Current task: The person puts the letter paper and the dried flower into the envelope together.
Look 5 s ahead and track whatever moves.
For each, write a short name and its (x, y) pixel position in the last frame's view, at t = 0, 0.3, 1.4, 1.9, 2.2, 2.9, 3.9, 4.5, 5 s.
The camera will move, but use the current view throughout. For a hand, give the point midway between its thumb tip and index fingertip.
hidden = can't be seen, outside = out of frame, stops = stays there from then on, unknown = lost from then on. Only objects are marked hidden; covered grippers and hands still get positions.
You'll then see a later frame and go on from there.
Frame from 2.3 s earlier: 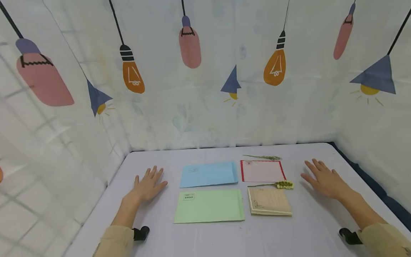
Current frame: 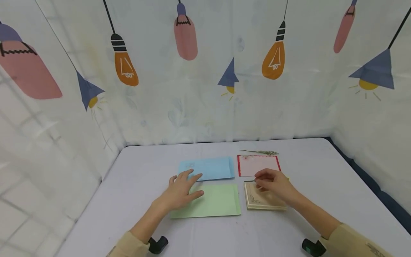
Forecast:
left hand: (196, 186) (202, 190) (216, 207) (217, 206) (217, 206) (213, 205) stops
right hand: (251, 182) (245, 186) (229, 198) (227, 200) (228, 200) (227, 199) (234, 192) (254, 190) (268, 188)

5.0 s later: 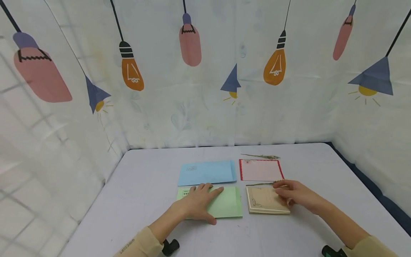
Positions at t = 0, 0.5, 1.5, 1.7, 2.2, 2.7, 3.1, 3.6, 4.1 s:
beige letter paper: (267, 200) (267, 200) (267, 202) (267, 203) (268, 204) (266, 200) (264, 197) (258, 200) (256, 201)
right hand: (270, 191) (274, 194) (276, 200) (276, 200) (278, 197) (277, 193) (274, 190) (267, 191) (263, 193)

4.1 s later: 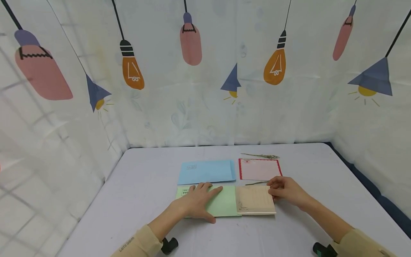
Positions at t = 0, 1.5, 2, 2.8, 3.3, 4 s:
beige letter paper: (255, 200) (243, 201) (242, 201) (241, 202) stops
right hand: (263, 192) (248, 195) (246, 195) (242, 194) (240, 195) (233, 196)

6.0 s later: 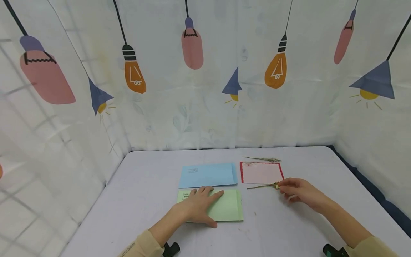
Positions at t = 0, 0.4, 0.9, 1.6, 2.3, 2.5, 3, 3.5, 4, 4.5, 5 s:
yellow dried flower: (275, 186) (275, 186) (275, 185) (273, 185) (273, 186) (272, 187) (269, 190) (265, 195) (260, 195) (252, 197) (248, 198)
right hand: (275, 189) (284, 186) (283, 184) (282, 188) (282, 190) (282, 190) (279, 193) (276, 197) (269, 197) (261, 197) (256, 198)

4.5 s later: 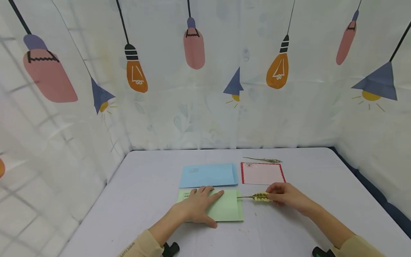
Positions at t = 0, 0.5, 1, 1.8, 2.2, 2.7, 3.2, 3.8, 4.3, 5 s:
yellow dried flower: (253, 197) (248, 198) (243, 200) (241, 202) (240, 203) (239, 204) (239, 205) hidden hidden hidden
right hand: (262, 197) (256, 199) (248, 201) (240, 203) (236, 203) (234, 205) (234, 205) (233, 204) (234, 205) (242, 186)

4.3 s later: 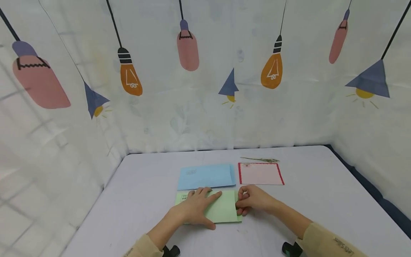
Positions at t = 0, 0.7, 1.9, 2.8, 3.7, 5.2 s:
left hand: (214, 212) (214, 205) (208, 180) stops
right hand: (232, 206) (240, 187) (228, 174) (224, 176) (225, 176) (261, 170)

